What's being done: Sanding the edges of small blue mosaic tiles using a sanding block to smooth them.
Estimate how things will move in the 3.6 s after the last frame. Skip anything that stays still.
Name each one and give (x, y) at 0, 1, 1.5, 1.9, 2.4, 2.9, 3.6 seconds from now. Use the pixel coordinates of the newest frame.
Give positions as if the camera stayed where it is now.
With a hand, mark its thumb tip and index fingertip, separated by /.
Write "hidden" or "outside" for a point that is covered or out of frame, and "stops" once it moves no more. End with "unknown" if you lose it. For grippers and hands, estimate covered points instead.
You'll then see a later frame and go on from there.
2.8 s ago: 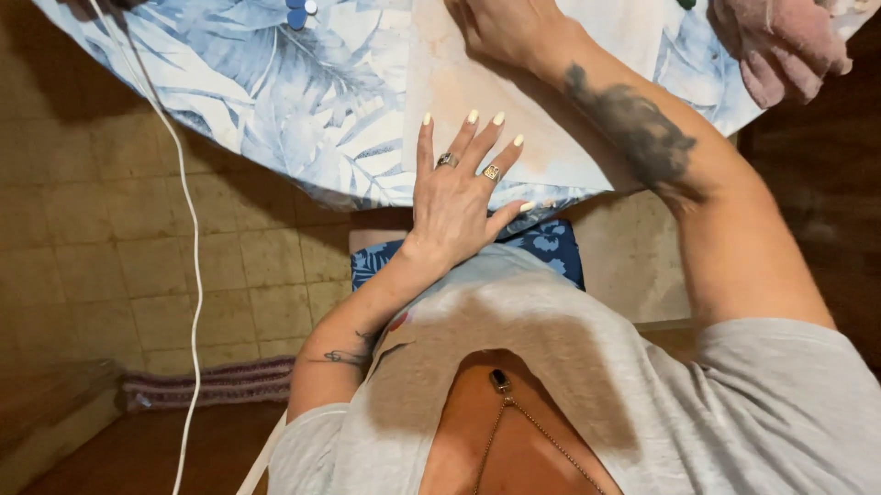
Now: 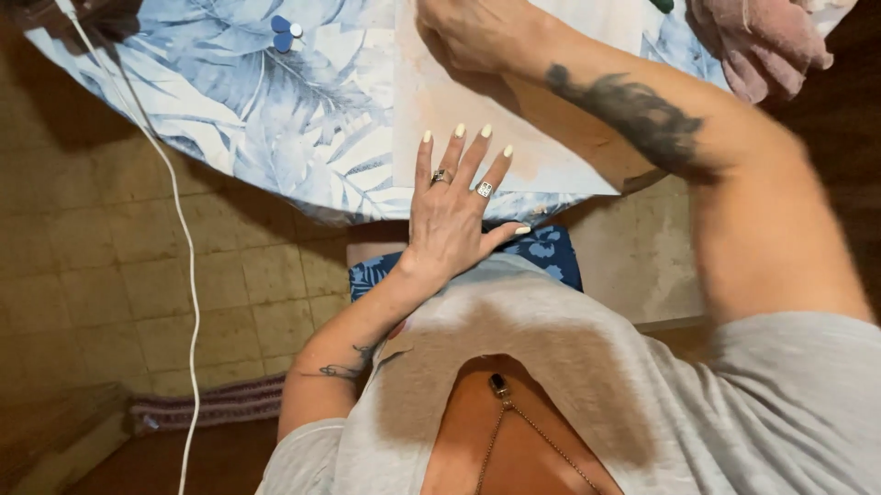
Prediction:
left hand: (523, 224)/(509, 148) (537, 155)/(536, 131) (525, 181)/(515, 140) (520, 213)/(510, 157) (525, 217)/(511, 157) (527, 222)/(512, 157) (532, 217)/(512, 156)
right hand: (432, 26)/(456, 24) (546, 130)/(553, 152) (565, 138)/(577, 147) (472, 57)/(486, 73) (555, 131)/(568, 140) (567, 128)/(576, 126) (615, 129)/(615, 125)

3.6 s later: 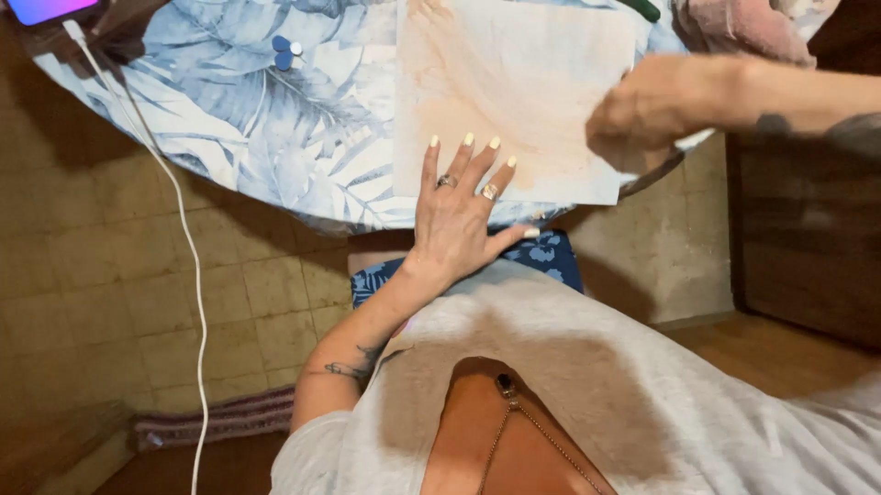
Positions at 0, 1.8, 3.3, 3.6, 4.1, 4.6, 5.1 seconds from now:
blue petal-shaped mosaic tile: hidden hidden (535, 137) hidden hidden hidden (556, 113)
left hand: (532, 225)/(511, 165) (517, 203)/(504, 160) (515, 173)/(508, 134) (502, 198)/(496, 157) (510, 202)/(495, 154) (513, 207)/(496, 152) (517, 212)/(497, 153)
right hand: (610, 137)/(609, 133) (464, 70)/(485, 69) (541, 136)/(554, 146) (526, 133)/(543, 140) (545, 131)/(547, 116) (466, 77)/(494, 76) (564, 115)/(579, 122)

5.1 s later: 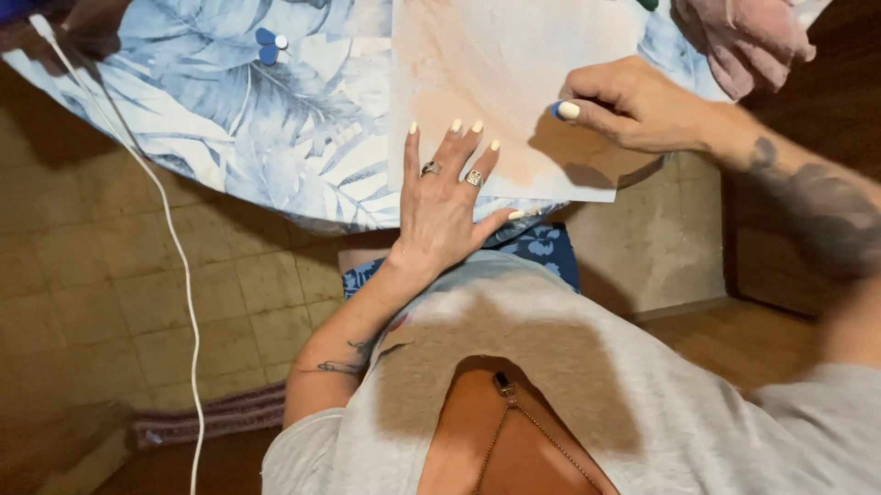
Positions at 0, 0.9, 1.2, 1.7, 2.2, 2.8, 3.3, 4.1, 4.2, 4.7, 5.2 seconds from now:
blue petal-shaped mosaic tile: (555, 109) (539, 132) (534, 129) hidden hidden hidden hidden hidden hidden hidden hidden
left hand: (515, 210)/(495, 150) (534, 143)/(523, 141) (530, 143)/(522, 132) (523, 174)/(511, 130) (518, 194)/(506, 138) (526, 201)/(507, 138) (526, 179)/(512, 124) (510, 169)/(504, 126) (505, 176)/(500, 129) (521, 197)/(497, 134) (523, 200)/(499, 132)
right hand: (563, 110)/(578, 118) (547, 124)/(548, 148) (541, 133)/(540, 151) (568, 126)/(594, 128) (466, 47)/(494, 64) (453, 33)/(479, 42) (571, 113)/(579, 124) (573, 127)/(587, 129) (567, 127)/(574, 133) (529, 115)/(547, 110) (467, 43)/(476, 42)

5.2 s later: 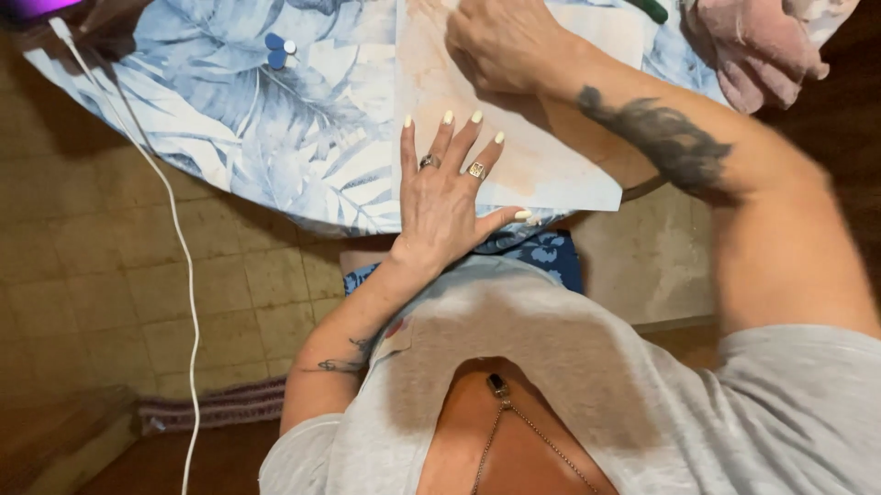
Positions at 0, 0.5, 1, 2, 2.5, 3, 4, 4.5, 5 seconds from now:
blue petal-shaped mosaic tile: hidden (536, 119) (511, 128) (507, 146) (504, 151) (503, 153) (507, 161) (513, 113) (513, 124)
left hand: (521, 206)/(499, 137) (522, 170)/(505, 110) (512, 141)/(512, 116) (515, 157)/(512, 130) (516, 166)/(511, 137) (508, 166)/(507, 134) (501, 170)/(505, 145) (502, 182)/(483, 134) (510, 188)/(492, 147)
right hand: (470, 47)/(480, 46) (543, 117)/(548, 142) (516, 123)/(497, 147) (549, 128)/(495, 150) (541, 134)/(493, 155) (537, 137)/(491, 159) (514, 151)/(489, 157) (523, 111)/(526, 122) (477, 41)/(496, 51)

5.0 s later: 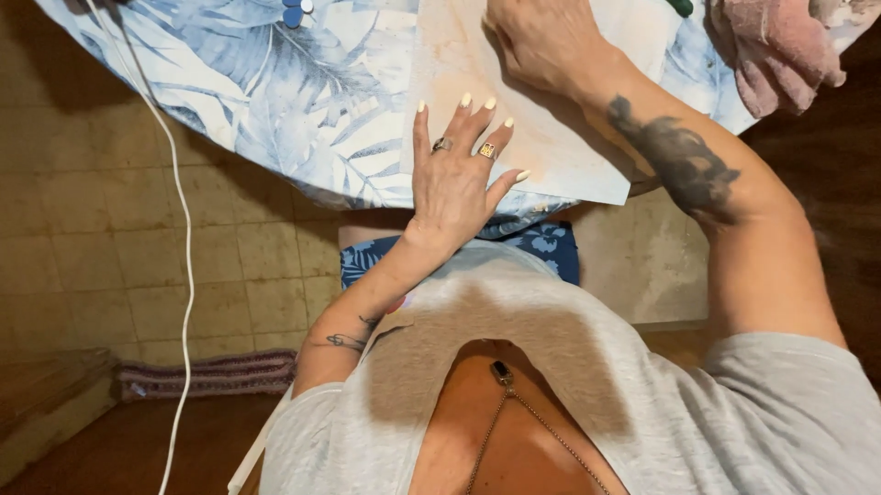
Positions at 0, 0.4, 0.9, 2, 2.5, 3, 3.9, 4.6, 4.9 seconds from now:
blue petal-shaped mosaic tile: (532, 103) (532, 112) (531, 123) (529, 131) hidden hidden hidden outside outside
left hand: (521, 171)/(506, 129) (535, 166)/(515, 112) (538, 142)/(539, 99) (523, 148)/(532, 105) (523, 163)/(521, 121) (535, 177)/(520, 127) (523, 176)/(511, 125) (271, 23)/(241, 11) (263, 16)/(244, 10)
right hand: (501, 18)/(520, 29) (653, 86)/(662, 68) (539, 118)/(527, 140) (538, 118)/(536, 148) (555, 81)/(556, 77) (597, 94)/(589, 77) (477, 15)/(478, 17) outside outside

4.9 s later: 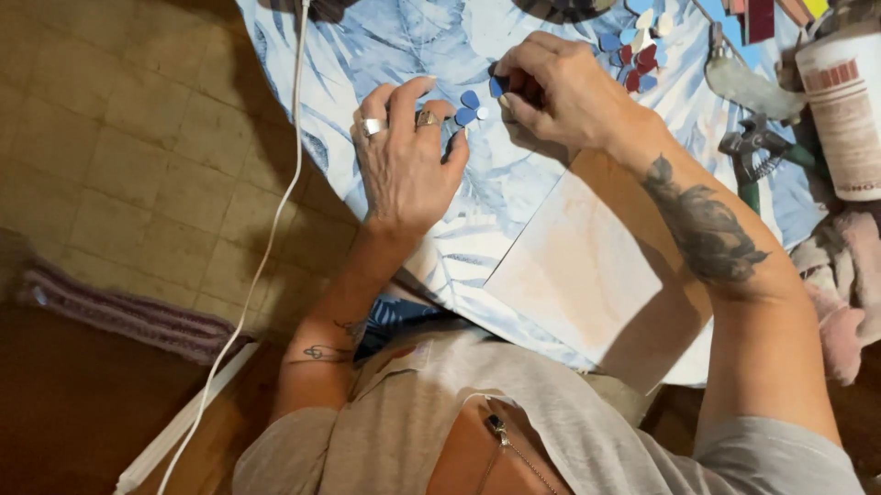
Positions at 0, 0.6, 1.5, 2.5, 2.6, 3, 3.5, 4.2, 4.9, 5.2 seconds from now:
blue petal-shaped mosaic tile: (608, 43) (608, 43) (608, 43) (608, 43) (608, 43) (608, 43) (604, 46) (628, 275) hidden hidden
left hand: (455, 126)/(443, 116) (456, 125)/(444, 105) (468, 135)/(452, 106) (477, 136)/(455, 91) (479, 131)/(456, 88) (490, 139)/(486, 102) (508, 179)/(503, 154) (626, 295)/(640, 280) (631, 372)/(643, 340) (595, 371)/(617, 335)
right hand: (509, 96)/(501, 68) (500, 100)/(487, 76) (495, 95)/(483, 74) (517, 108)/(506, 94) (532, 131)/(522, 105) (682, 73)/(680, 70) (624, 50)/(624, 52) (644, 285)/(647, 281) (647, 347)/(680, 378) (649, 349)/(658, 353)

